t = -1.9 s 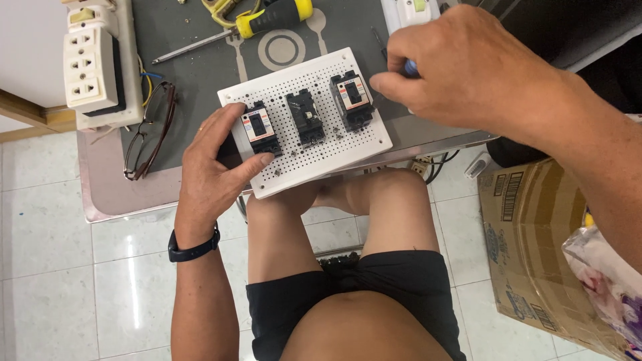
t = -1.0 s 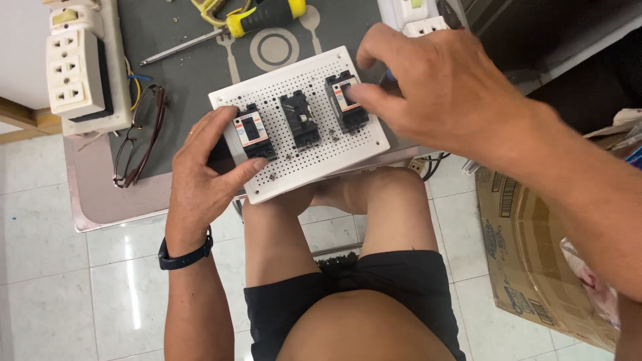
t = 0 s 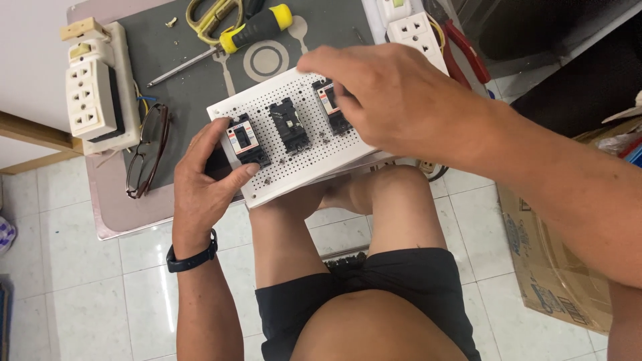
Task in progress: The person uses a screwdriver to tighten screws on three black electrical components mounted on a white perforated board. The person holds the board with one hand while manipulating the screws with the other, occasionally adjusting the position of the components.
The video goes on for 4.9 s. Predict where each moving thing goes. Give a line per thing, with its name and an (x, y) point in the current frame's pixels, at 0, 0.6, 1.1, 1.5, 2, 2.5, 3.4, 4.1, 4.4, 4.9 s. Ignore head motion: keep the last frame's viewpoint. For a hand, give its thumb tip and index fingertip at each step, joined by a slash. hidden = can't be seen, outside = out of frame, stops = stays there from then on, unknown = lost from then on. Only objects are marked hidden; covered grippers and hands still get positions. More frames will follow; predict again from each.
small blue-handled screwdriver: hidden (349, 85) (359, 75) (353, 69) (350, 74) (346, 77) (347, 75) (349, 85) (353, 70) (354, 74)
right hand: (341, 94)/(309, 70) (347, 91)/(312, 68) (337, 84)/(346, 69) (331, 76)/(348, 72) (341, 82)/(324, 65) (330, 89)/(309, 69) (326, 76)/(313, 62) (339, 85)/(305, 68) (332, 77)/(323, 58) (345, 76)/(319, 61)

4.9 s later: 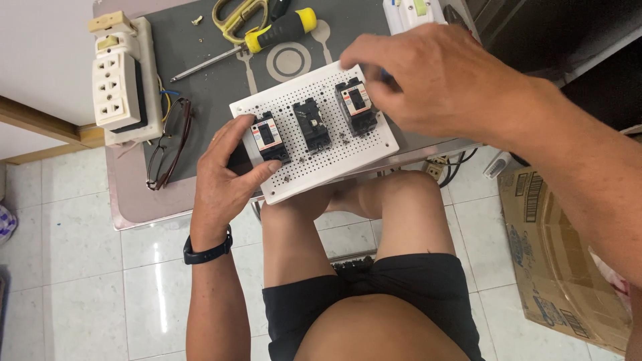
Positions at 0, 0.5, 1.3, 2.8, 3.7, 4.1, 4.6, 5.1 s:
small blue-handled screwdriver: (385, 77) (373, 84) hidden (391, 72) (389, 70) (395, 71) (394, 71) (385, 76)
right hand: (377, 79)/(351, 63) (364, 90)/(334, 70) (370, 89)/(342, 50) (369, 72)/(361, 53) (376, 80)/(348, 55) (386, 83)/(353, 50) (373, 72)/(369, 61) (383, 79)/(362, 68)

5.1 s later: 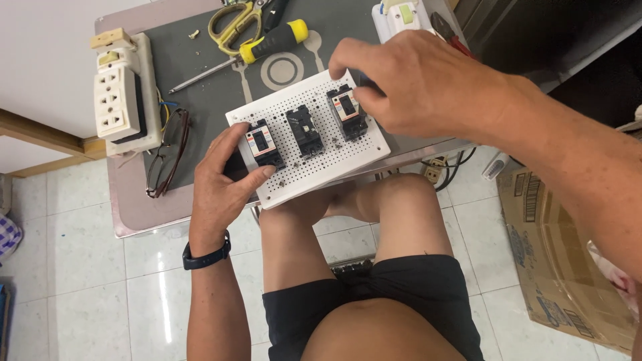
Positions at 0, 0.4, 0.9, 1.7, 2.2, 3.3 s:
small blue-handled screwdriver: (369, 82) (381, 61) (371, 74) (359, 93) (374, 80) (367, 87)
right hand: (368, 85)/(347, 75) (372, 69)/(352, 68) (365, 86)/(344, 68) (360, 102)/(338, 83) (351, 95)/(355, 74) (349, 93)/(330, 73)

